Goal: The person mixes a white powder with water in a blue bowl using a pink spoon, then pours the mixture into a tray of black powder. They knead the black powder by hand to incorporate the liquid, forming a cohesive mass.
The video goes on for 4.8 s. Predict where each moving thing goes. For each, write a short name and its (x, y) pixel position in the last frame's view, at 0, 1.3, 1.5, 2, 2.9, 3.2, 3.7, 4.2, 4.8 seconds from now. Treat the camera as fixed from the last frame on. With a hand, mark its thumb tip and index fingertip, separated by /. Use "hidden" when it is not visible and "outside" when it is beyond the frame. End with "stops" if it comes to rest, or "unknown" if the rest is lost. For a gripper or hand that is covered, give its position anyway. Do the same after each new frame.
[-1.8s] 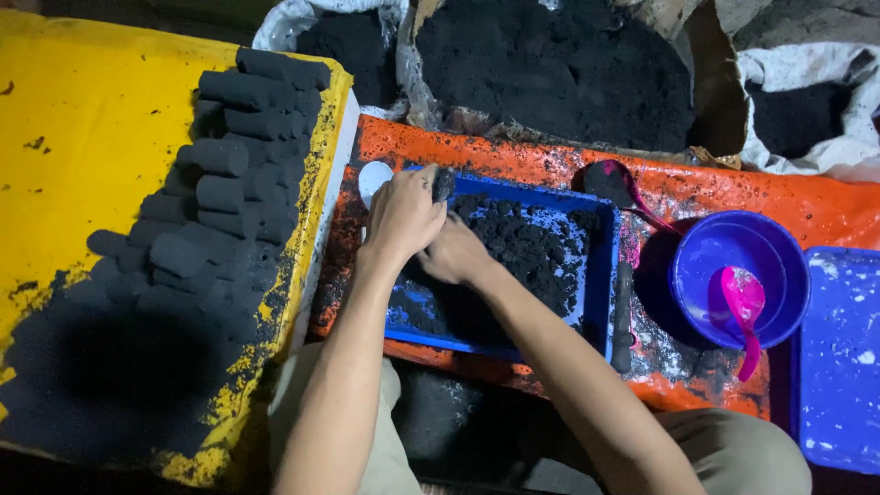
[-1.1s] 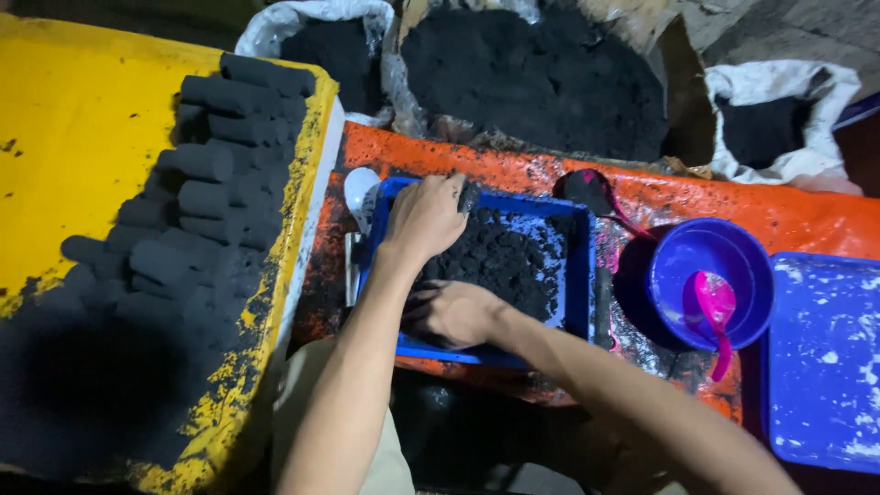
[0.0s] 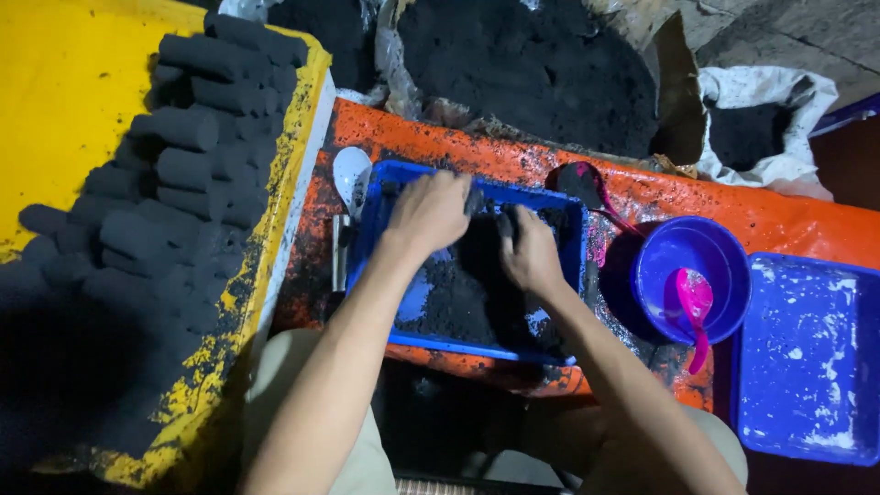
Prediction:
damp black powder mixture: (474, 282) (495, 291) (492, 288) (496, 288) (497, 287) (477, 283) (492, 277) (484, 267) (473, 259)
left hand: (458, 216)/(463, 199) (473, 264)/(478, 251) (466, 249)/(477, 238) (471, 252)/(478, 225) (476, 254)/(481, 235) (446, 338)/(476, 259) (452, 326)/(490, 264) (447, 300)/(485, 249) (449, 308)/(451, 227)
right hand: (502, 233)/(501, 230) (522, 276)/(522, 244) (522, 280)/(525, 252) (533, 270)/(534, 247) (525, 278)/(529, 259) (486, 348)/(487, 261) (517, 330)/(506, 250) (495, 310)/(507, 244) (481, 307)/(527, 238)

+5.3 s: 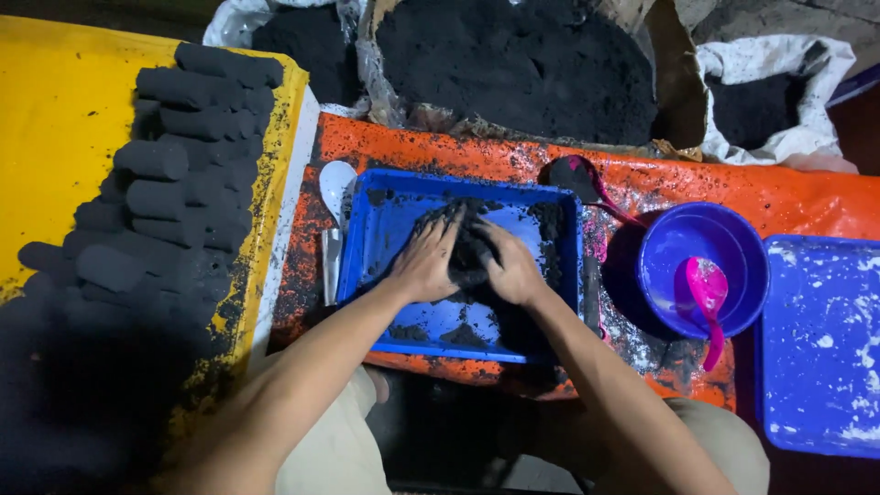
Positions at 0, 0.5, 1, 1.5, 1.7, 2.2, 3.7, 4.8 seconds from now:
damp black powder mixture: (467, 256) (467, 258) (472, 261) (483, 281) (486, 281) (480, 286) (480, 283) (487, 279)
left hand: (464, 289)/(464, 216) (440, 251)/(410, 199) (465, 262)/(471, 219) (472, 259)/(463, 260) (461, 253)/(470, 227) (452, 244)/(444, 254) (450, 239)/(447, 231) (444, 261)/(460, 223)
right hand: (478, 247)/(471, 220) (496, 225)/(532, 206) (468, 281)/(470, 238) (502, 274)/(513, 264) (508, 273)/(509, 257) (506, 272)/(517, 249) (511, 262)/(521, 257) (519, 268)/(512, 236)

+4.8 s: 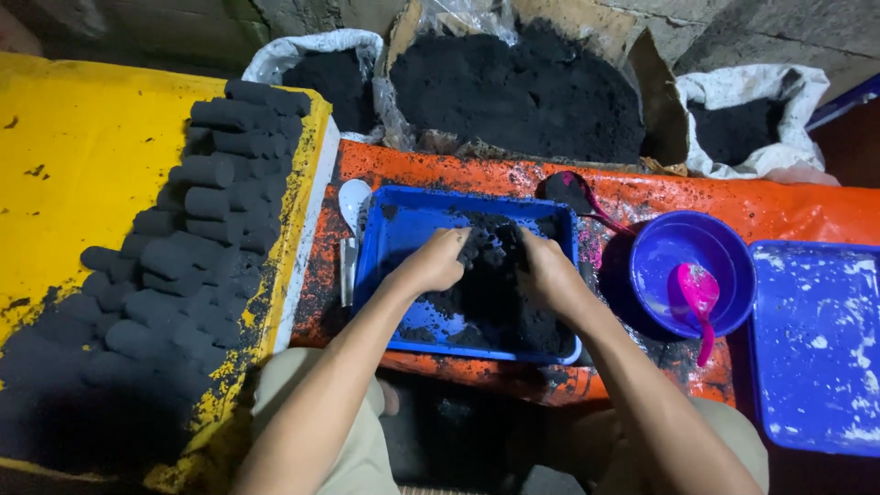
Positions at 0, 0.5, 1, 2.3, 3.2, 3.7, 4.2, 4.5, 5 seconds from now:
damp black powder mixture: (490, 279) (486, 280) (485, 279) (502, 283) (524, 278) (492, 289) (475, 283) (482, 284) (486, 283)
left hand: (450, 261)/(465, 229) (456, 253)/(447, 259) (444, 257)/(450, 248) (507, 321)/(477, 240) (532, 321)/(530, 310) (456, 294)/(466, 263) (440, 257)/(446, 230) (462, 263)/(456, 228) (451, 254)/(458, 229)
right hand: (518, 269)/(512, 241) (512, 260)/(512, 254) (517, 277)/(515, 264) (525, 269)/(527, 249) (533, 254)/(526, 240) (506, 328)/(514, 259) (495, 284)/(500, 278) (506, 279)/(505, 248) (515, 267)/(518, 248)

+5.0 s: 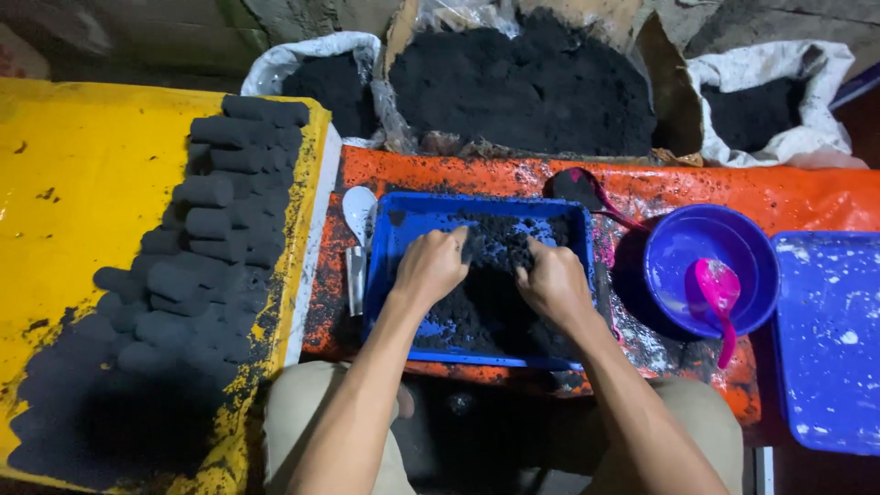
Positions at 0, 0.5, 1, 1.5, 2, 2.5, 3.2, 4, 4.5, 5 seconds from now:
damp black powder mixture: (492, 289) (502, 284) (502, 283) (503, 285) (506, 287) (510, 284) (515, 289) (497, 287) (496, 267) (500, 282)
left hand: (455, 261)/(462, 234) (469, 273)/(478, 254) (467, 273)/(481, 237) (466, 251)/(458, 259) (470, 250)/(469, 253) (449, 261)/(453, 249) (510, 358)/(492, 269) (469, 345)/(450, 260) (471, 307)/(476, 259) (465, 297)/(468, 258)
right hand: (522, 270)/(524, 250) (525, 273)/(525, 246) (525, 283)/(526, 237) (540, 268)/(540, 270) (541, 273)/(540, 258) (450, 325)/(450, 276) (538, 294)/(544, 257) (506, 350)/(545, 257) (507, 309)/(508, 269) (522, 295)/(519, 273)

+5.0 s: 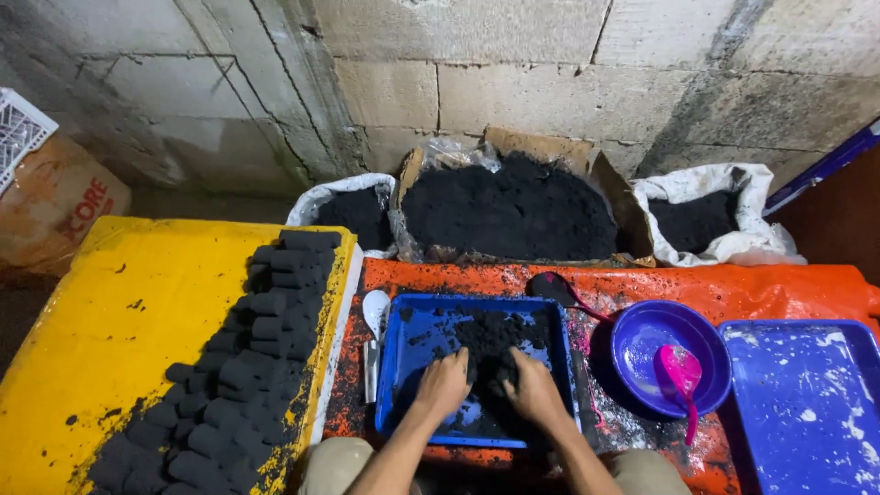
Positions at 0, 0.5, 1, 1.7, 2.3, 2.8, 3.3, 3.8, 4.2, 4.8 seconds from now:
damp black powder mixture: (490, 366) (499, 364) (496, 362) (493, 358) (471, 355) (473, 363) (475, 364) (485, 361) stops
left hand: (462, 380)/(464, 346) (455, 361)/(459, 356) (457, 349)/(462, 323) (455, 345)/(468, 330) (433, 350)/(443, 334) (429, 356)/(437, 333) (438, 347)/(442, 313) (472, 376)/(477, 320) (478, 403)/(493, 335) (474, 391)/(491, 331)
right hand: (507, 377)/(504, 358) (529, 358)/(524, 340) (518, 344)/(512, 331) (513, 326)/(504, 318) (470, 375)/(479, 314) (491, 358)/(497, 333) (498, 400)/(493, 354) (488, 367)/(482, 340) (473, 367)/(477, 366) (504, 347)/(502, 342)

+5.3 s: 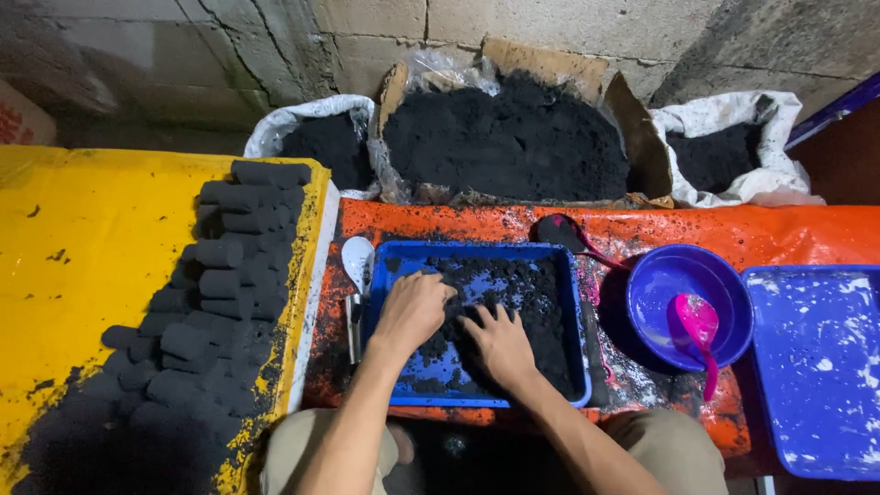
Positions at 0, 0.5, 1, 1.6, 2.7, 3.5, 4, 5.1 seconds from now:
left hand: (436, 298)/(446, 294) (444, 299)/(445, 261) (426, 316)/(420, 293) (425, 316)/(419, 292) (422, 311)/(414, 288) (424, 325)/(416, 291) (475, 384)/(478, 287) (460, 312)/(467, 280)
right hand: (470, 348)/(461, 321) (500, 362)/(499, 301) (493, 319)/(495, 310) (522, 296)/(517, 296) (521, 292)/(522, 288) (488, 332)/(486, 310) (498, 380)/(512, 298) (513, 328)/(510, 284)

